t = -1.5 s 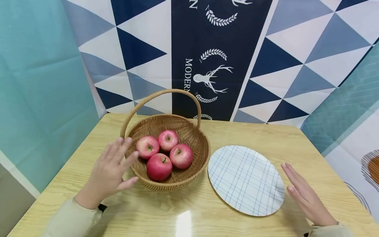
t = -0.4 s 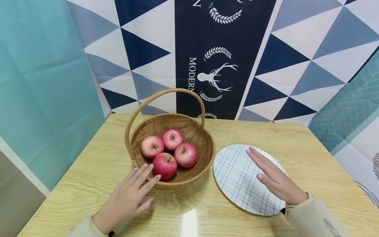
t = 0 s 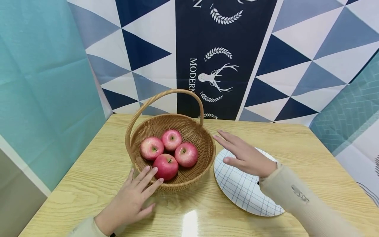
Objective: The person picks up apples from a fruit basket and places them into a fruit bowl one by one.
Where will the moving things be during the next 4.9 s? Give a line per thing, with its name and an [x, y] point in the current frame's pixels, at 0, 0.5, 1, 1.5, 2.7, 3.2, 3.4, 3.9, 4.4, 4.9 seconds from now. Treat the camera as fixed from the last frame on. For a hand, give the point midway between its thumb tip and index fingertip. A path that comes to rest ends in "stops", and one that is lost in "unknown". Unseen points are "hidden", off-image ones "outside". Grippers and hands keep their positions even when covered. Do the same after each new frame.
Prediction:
red apple: [186, 155] [186, 155] [186, 155] [186, 155] [188, 155] [187, 157] [187, 157] [188, 158] [189, 155] [191, 148]
right hand: [223, 147] [199, 148] [189, 144] [185, 140] [186, 152] [187, 156] [189, 157] [191, 158] [191, 156] [193, 150]

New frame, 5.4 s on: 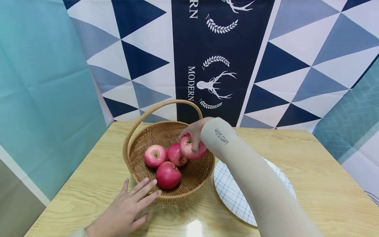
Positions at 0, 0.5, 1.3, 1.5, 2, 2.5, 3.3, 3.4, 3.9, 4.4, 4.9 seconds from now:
red apple: [192, 146] [195, 147] [216, 148] [221, 148] [242, 150] [255, 155] [255, 152] [255, 153] [245, 157] [242, 156] [239, 157]
right hand: [195, 147] [196, 148] [219, 150] [224, 150] [244, 152] [258, 158] [259, 151] [259, 151] [249, 156] [246, 155] [244, 156]

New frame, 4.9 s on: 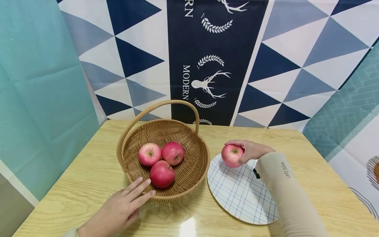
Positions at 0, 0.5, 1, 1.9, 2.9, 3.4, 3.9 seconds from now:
right hand: [237, 155] [234, 157] [232, 158] [231, 158] [221, 141] [211, 140] [192, 146]

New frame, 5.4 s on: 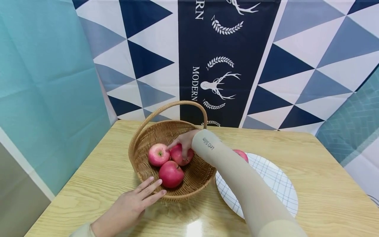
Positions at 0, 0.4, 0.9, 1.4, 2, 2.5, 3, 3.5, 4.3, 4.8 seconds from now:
red apple: [181, 154] [182, 158] [185, 164] [184, 165] [185, 162] [188, 157] [184, 150] [181, 143] [184, 133] [195, 134]
right hand: [182, 156] [185, 160] [188, 170] [187, 172] [189, 167] [190, 161] [186, 153] [183, 144] [188, 130] [198, 131]

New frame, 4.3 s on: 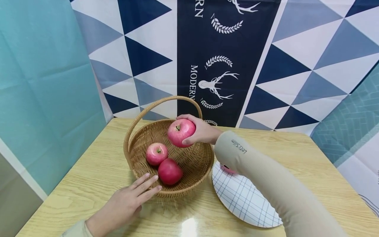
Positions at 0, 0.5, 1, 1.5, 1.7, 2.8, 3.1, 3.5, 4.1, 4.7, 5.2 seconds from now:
red apple: [182, 133] [193, 134] [203, 135] [222, 137] [229, 139] [274, 141] [277, 144] [273, 148] [266, 154] [263, 156] [258, 158]
left hand: [155, 194] [157, 195] [160, 195] [160, 196] [160, 196] [160, 199] stops
right hand: [185, 130] [196, 131] [207, 133] [225, 136] [233, 138] [279, 137] [282, 139] [279, 143] [271, 149] [267, 151] [262, 153]

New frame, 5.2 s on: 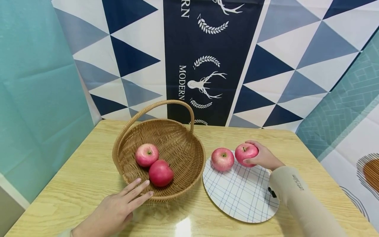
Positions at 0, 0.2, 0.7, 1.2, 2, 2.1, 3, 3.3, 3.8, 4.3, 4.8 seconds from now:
right hand: [250, 151] [249, 152] [249, 154] [248, 156] [249, 156] [249, 156] [254, 146] [253, 145] [251, 142] [233, 145] [212, 138]

